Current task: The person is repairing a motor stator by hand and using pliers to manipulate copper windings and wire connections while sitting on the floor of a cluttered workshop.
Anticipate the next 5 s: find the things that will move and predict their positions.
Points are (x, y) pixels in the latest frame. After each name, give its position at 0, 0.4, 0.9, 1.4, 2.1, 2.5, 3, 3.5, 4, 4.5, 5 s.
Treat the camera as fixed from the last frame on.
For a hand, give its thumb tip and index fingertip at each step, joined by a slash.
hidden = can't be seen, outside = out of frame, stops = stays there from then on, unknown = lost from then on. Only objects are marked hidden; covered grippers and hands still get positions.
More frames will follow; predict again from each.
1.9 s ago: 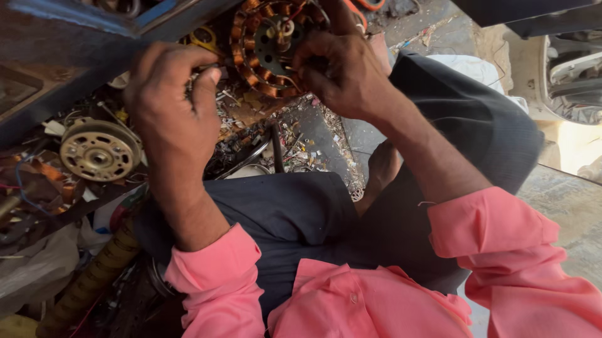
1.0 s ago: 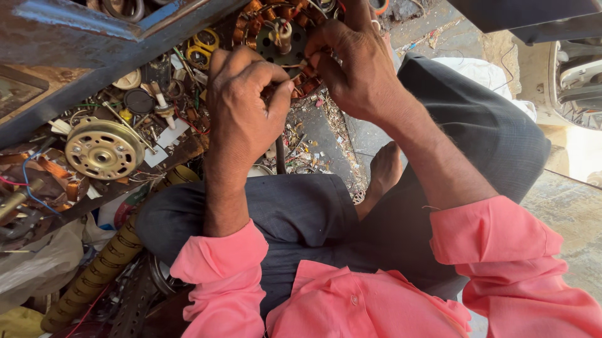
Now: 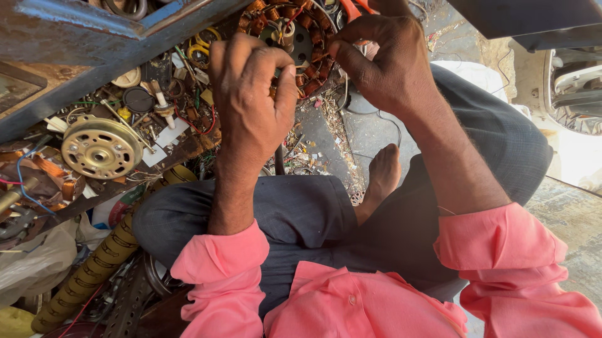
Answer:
left hand: (290, 65)/(284, 63) (315, 74)/(311, 54) (312, 70)/(304, 70) (268, 93)/(258, 78) (298, 109)/(294, 104) (302, 110)/(294, 94) (311, 99)/(296, 96) (287, 93)/(279, 78) (290, 93)/(278, 85) (291, 69)/(291, 61) (301, 68)/(301, 63)
right hand: (338, 51)/(339, 38) (348, 73)/(342, 58) (348, 74)/(341, 57) (349, 67)/(344, 51) (303, 102)/(297, 85) (303, 103)/(302, 90) (304, 103)/(306, 93) (317, 90)/(315, 78) (378, 112)/(374, 108) (351, 81)/(350, 75) (307, 80)/(305, 60)

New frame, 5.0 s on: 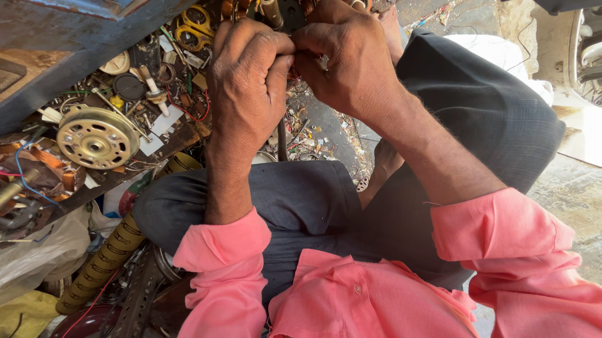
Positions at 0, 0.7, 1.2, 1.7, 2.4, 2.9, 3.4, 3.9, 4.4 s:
left hand: (288, 50)/(288, 45) (259, 44)/(260, 26) (282, 48)/(280, 39) (278, 42)/(277, 35) (271, 46)/(270, 41) (276, 58)/(262, 43) (257, 50)/(258, 48) (278, 45)/(277, 35) (293, 55)/(276, 44)
right hand: (297, 64)/(293, 43) (318, 34)/(313, 34) (315, 49)/(307, 42) (359, 22)/(354, 12) (365, 39)/(361, 33) (372, 27)/(369, 24) (360, 30)/(363, 17) (302, 54)/(289, 24) (298, 54)/(300, 38)

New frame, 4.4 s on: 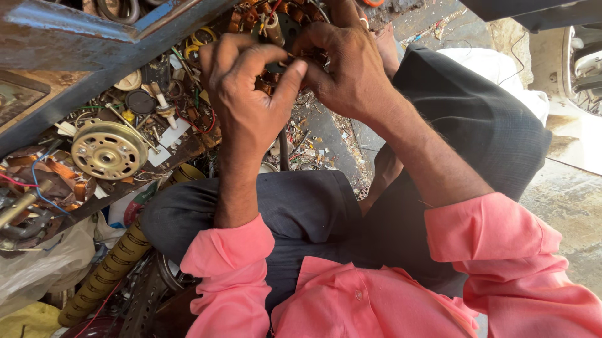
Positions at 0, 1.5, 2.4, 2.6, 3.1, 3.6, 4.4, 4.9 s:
copper-wound motor stator with shaft: (278, 38) (283, 53) (281, 69) (284, 69) (289, 222) outside outside outside
left hand: (298, 68)/(281, 59) (300, 86)/(295, 74) (287, 70)/(269, 51) (278, 65)/(271, 58) (286, 224)/(265, 202) outside outside outside
right hand: (303, 66)/(304, 51) (312, 78)/(308, 54) (335, 52)/(335, 41) (345, 53)/(342, 45) (344, 50)/(350, 35) (378, 283)/(294, 319) (365, 298)/(296, 332) (379, 313)/(287, 321)

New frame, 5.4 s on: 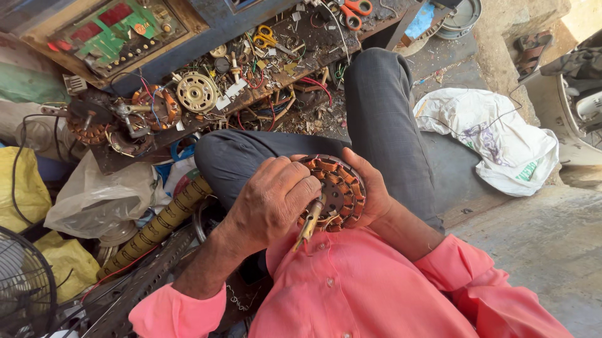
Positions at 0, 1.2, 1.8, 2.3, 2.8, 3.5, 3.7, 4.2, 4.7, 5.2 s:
copper-wound motor stator with shaft: (325, 193) (326, 175) (287, 177) (282, 178) (267, 134) (257, 122) (255, 122) (257, 117) (268, 120) (268, 120)
pliers with red and yellow handles: outside outside outside outside outside outside outside (348, 133) (337, 150) (333, 148)
left hand: (315, 202)/(316, 184) (339, 244)/(268, 174) (326, 204)/(238, 166) (226, 199)/(247, 138) (228, 130)/(264, 101) (218, 121)/(255, 85) (215, 122)/(251, 84) (218, 119)/(250, 81) (230, 120)/(266, 85) (228, 120)/(265, 84)
right hand: (346, 148)/(300, 161) (364, 132)/(305, 131) (313, 207)/(322, 154) (279, 184)/(281, 167) (301, 102)/(303, 91) outside (362, 5)/(371, 7) (358, 163)/(356, 165) (346, 176)/(358, 171) (344, 174)/(353, 170)

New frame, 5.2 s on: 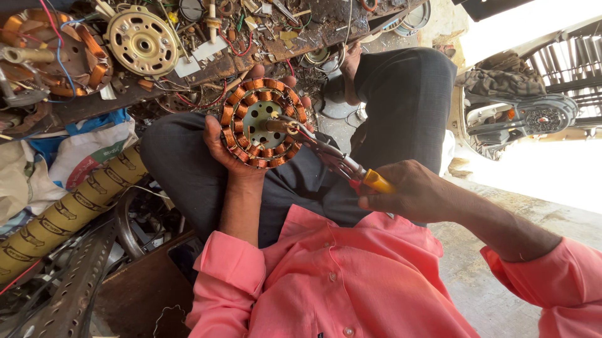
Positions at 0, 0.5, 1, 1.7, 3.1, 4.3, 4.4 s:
copper-wound motor stator with shaft: (264, 123) (265, 123) (268, 126) (247, 121) (268, 117) (249, 120) (253, 119)
pliers with red and yellow handles: (359, 174) (354, 172) (360, 173) (342, 33) (320, 6) stops
left hand: (205, 118)/(261, 67) (208, 116)/(264, 72) (210, 119)/(266, 73) (185, 116)/(237, 66) (218, 109)/(261, 73) (201, 111)/(235, 75) (203, 109)/(238, 74)
right hand: (362, 203)/(364, 193) (349, 199)/(358, 164) (357, 202)/(370, 187) (345, 48)/(356, 29) (303, 117)/(328, 101) outside outside/(381, 10)

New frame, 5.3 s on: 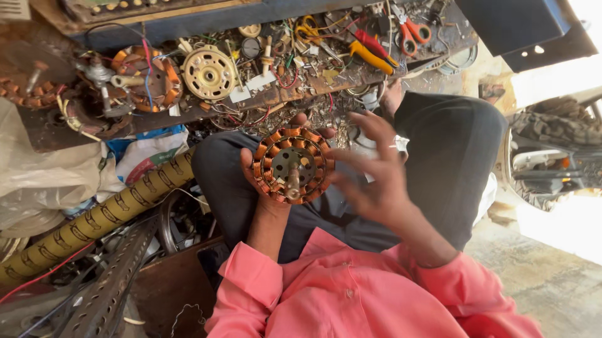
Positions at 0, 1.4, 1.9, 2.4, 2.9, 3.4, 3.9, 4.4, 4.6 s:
copper-wound motor stator with shaft: (293, 165) (306, 168) (305, 169) (292, 152) (322, 179) (327, 94) outside outside outside
left hand: (240, 151)/(302, 122) (260, 155)/(308, 123) (265, 153)/(308, 128) (257, 140)/(285, 120) (295, 146)/(330, 143) (280, 137)/(327, 127) (282, 137)/(326, 131) (283, 138)/(325, 133) (280, 137)/(320, 132)
right hand: (334, 174)/(336, 150) (314, 174)/(315, 157) (336, 175)/(327, 164) (360, 151)/(373, 135) (335, 185)/(348, 178) (334, 47)/(366, 75) outside outside (312, 48)/(319, 36)

